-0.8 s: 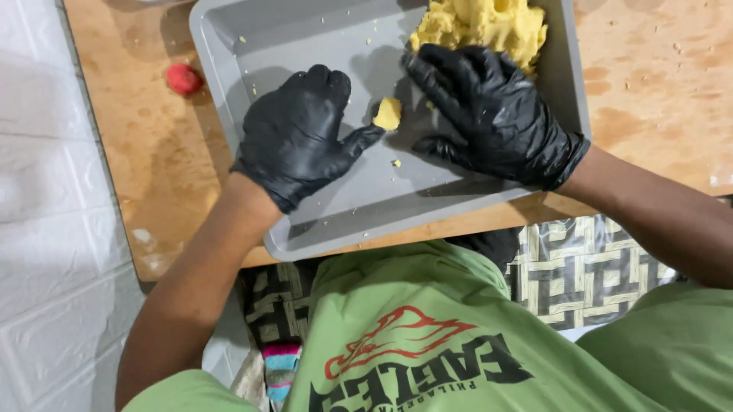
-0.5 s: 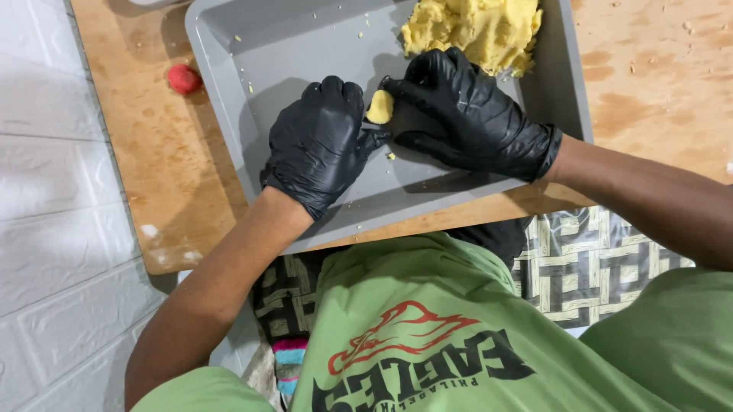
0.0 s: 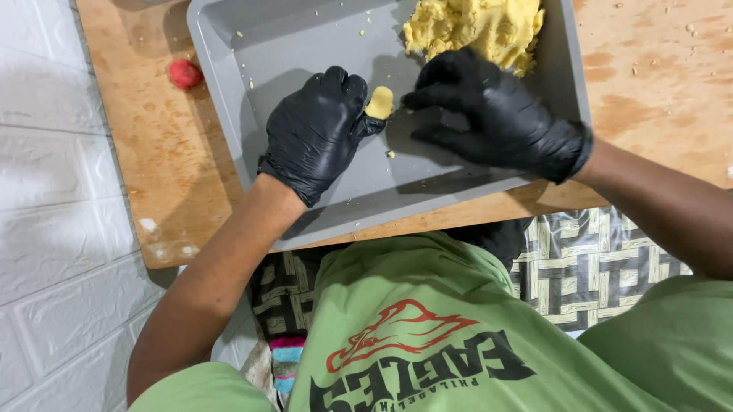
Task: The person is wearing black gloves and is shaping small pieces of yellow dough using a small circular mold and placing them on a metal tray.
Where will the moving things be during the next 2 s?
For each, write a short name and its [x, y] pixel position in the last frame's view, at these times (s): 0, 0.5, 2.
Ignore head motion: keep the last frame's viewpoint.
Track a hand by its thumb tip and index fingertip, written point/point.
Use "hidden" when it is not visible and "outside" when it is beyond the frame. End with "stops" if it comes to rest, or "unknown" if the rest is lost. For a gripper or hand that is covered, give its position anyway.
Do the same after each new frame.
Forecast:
left hand: [383, 113]/[353, 99] [375, 106]/[354, 100] [352, 90]/[355, 98]
right hand: [417, 129]/[408, 100] [401, 119]/[394, 67] [384, 112]/[384, 77]

